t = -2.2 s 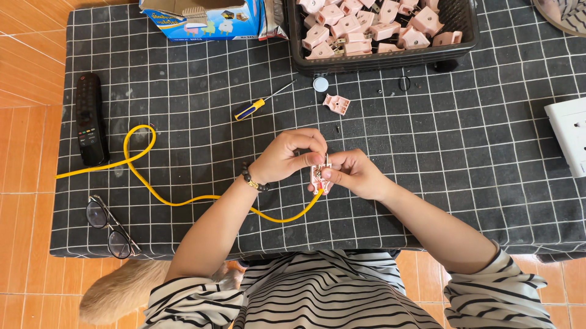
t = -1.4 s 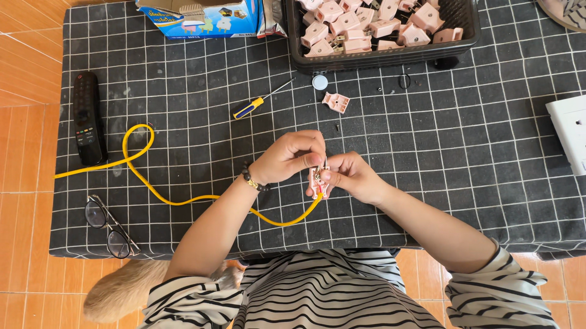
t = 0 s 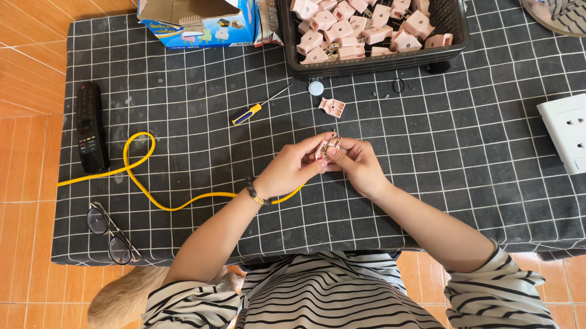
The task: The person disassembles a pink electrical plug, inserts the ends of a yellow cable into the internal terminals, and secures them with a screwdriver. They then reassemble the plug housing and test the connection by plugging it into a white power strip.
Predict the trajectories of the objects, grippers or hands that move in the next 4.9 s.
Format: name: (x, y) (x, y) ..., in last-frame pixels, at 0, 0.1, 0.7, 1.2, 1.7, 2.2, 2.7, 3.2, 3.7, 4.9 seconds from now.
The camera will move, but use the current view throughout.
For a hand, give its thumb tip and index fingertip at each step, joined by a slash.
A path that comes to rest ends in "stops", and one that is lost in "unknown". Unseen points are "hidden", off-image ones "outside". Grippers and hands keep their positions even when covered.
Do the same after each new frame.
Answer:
pink plug body with prongs: (327, 151) (327, 150) (322, 161) (325, 156) (326, 150) (333, 152) (332, 152) (339, 149) (341, 137) (337, 149)
pink plug cover: (332, 107) (332, 107) (338, 109) (305, 114) (297, 127) (332, 151) (332, 150) (339, 146) (343, 135) (338, 146)
yellow and blue screwdriver: (256, 108) (256, 108) (256, 108) (256, 108) (256, 108) (256, 108) (256, 108) (256, 108) (258, 107) (277, 128)
left hand: (324, 163)/(330, 133) (324, 162)/(330, 132) (328, 117)/(339, 103) (305, 119)/(304, 109) (298, 136)/(303, 116) (327, 167)/(335, 148) (327, 165)/(337, 149) (332, 164)/(342, 148) (254, 119)/(254, 106) (283, 129)/(280, 122)
right hand: (326, 145)/(319, 152) (326, 145)/(319, 152) (322, 154)/(313, 155) (322, 151)/(314, 150) (326, 144)/(318, 143) (329, 145)/(322, 142) (328, 160)/(323, 137) (324, 157)/(326, 139) (327, 145)/(332, 134) (328, 148)/(321, 148)

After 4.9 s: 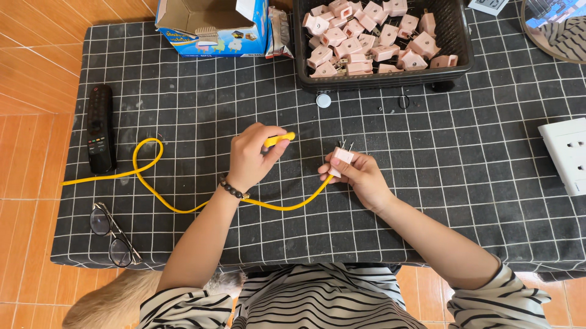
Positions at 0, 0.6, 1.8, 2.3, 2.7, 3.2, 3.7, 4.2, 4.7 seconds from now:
pink plug body with prongs: (341, 161) (339, 161) (341, 160) (323, 201) (333, 176) (354, 149) (338, 147) stops
pink plug cover: (342, 158) (340, 160) (342, 158) (323, 201) (333, 176) (355, 148) (338, 147) stops
yellow and blue screwdriver: (284, 138) (262, 143) (270, 124) stops
small dark screw: hidden hidden hidden (339, 144) (339, 144) (323, 140) (334, 156) (332, 157) hidden
left hand: (289, 139)/(286, 133) (264, 132)/(262, 136) (258, 132)/(263, 117) (311, 152)/(316, 144) (340, 147)/(337, 144) (323, 144)/(324, 135) (329, 157)/(333, 152) (329, 159)/(332, 154) (334, 156)/(335, 138)
right hand: (332, 159)/(324, 159) (330, 159)/(322, 159) (332, 160)/(324, 160) (311, 216)/(307, 210) (321, 185)/(315, 179) (342, 151)/(343, 145) (326, 156)/(329, 144) (323, 161)/(327, 143) (325, 162)/(333, 134)

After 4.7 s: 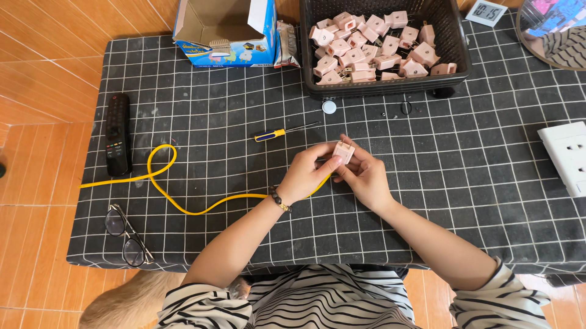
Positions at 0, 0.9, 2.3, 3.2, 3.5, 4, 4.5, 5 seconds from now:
pink plug body with prongs: (343, 153) (317, 136) (323, 140) (331, 150) (328, 146) (353, 130) (359, 123) (359, 125)
pink plug cover: (343, 153) (317, 135) (323, 139) (331, 149) (328, 145) (353, 130) (359, 123) (359, 125)
yellow cable: (190, 213) (181, 218) (183, 217) (187, 215) (189, 213) (198, 200) (204, 194) (205, 195)
yellow and blue screwdriver: (279, 133) (279, 133) (279, 133) (279, 133) (279, 133) (278, 133) (289, 125) (313, 147)
left hand: (341, 158)/(341, 142) (317, 142)/(321, 132) (324, 143)/(323, 136) (331, 152)/(329, 146) (328, 149)/(326, 143) (286, 138)/(287, 127) (280, 127)/(283, 123) (312, 151)/(310, 139)
right hand: (332, 165)/(339, 138) (370, 129)/(369, 120) (384, 116)/(386, 116) (338, 148)/(330, 149) (338, 149)/(329, 146) (351, 134)/(342, 129) (354, 130)/(351, 125) (352, 133)/(354, 127)

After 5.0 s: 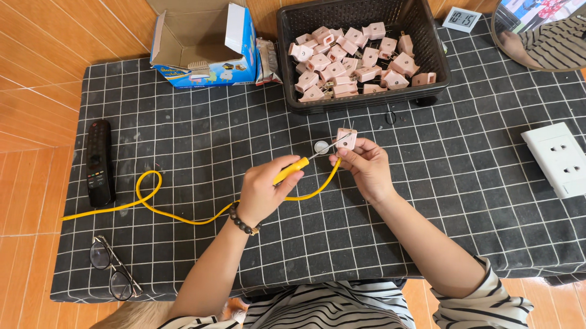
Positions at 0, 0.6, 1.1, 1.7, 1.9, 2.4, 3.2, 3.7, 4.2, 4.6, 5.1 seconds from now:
left hand: (300, 170)/(298, 158) (304, 174)/(301, 166) (308, 176)/(305, 170) (306, 172)/(304, 167) (303, 168)/(301, 163) (298, 167)/(300, 159) (295, 164)/(297, 147) (297, 166)/(303, 153) (296, 166)/(299, 147) (294, 165)/(299, 147) (298, 168)/(302, 152)

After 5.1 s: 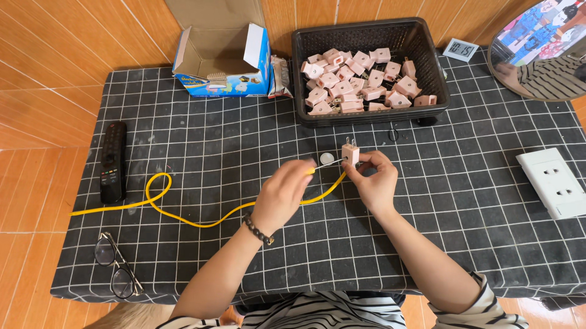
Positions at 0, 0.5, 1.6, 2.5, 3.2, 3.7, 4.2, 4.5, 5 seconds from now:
pink plug body with prongs: (350, 154) (351, 155) (348, 158) (351, 154) (342, 156) (366, 167) (338, 180) (340, 190) (334, 190)
pink plug cover: (348, 154) (350, 155) (346, 158) (349, 154) (341, 156) (366, 167) (338, 180) (340, 190) (334, 190)
yellow cable: (200, 226) (200, 225) (199, 226) (199, 222) (193, 230) (188, 226) (187, 252) (183, 254) (179, 261)
yellow and blue screwdriver: (310, 170) (311, 173) (305, 174) (312, 173) (269, 156) stops
left hand: (307, 177)/(312, 162) (308, 178)/(308, 158) (303, 173)/(309, 169) (305, 180)/(314, 168) (270, 161)/(270, 150) (349, 222)/(350, 221) (330, 193)/(340, 185) (337, 203)/(339, 192) (335, 203)/(329, 189)
right hand: (345, 165)/(355, 158) (346, 165)/(356, 157) (344, 167)/(353, 161) (346, 165)/(356, 158) (349, 157)/(340, 152) (367, 167)/(350, 160) (341, 181)/(330, 188) (437, 174)/(443, 163) (527, 193)/(573, 172)

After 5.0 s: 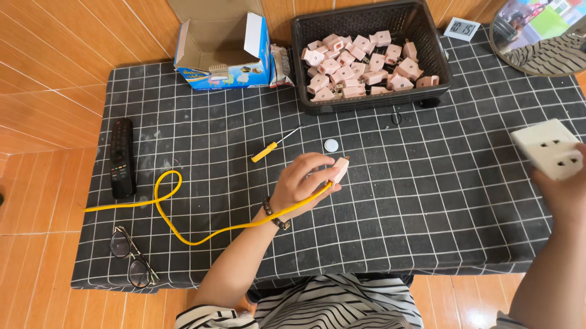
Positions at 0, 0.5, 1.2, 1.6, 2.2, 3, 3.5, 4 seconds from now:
pink plug body with prongs: (339, 170) (316, 157) (330, 159) stops
pink plug cover: (339, 170) (316, 157) (330, 159) stops
yellow cable: (192, 243) (193, 234) (201, 220) stops
white power strip: (552, 150) (340, 162) stops
left hand: (340, 183)/(334, 169) (319, 164)/(316, 149) (338, 167)/(335, 150) (335, 188)/(333, 140) stops
right hand: (531, 167)/(577, 143) (355, 182)/(343, 146) (343, 189)/(340, 147) (344, 188)/(349, 132) (344, 188)/(343, 138) stops

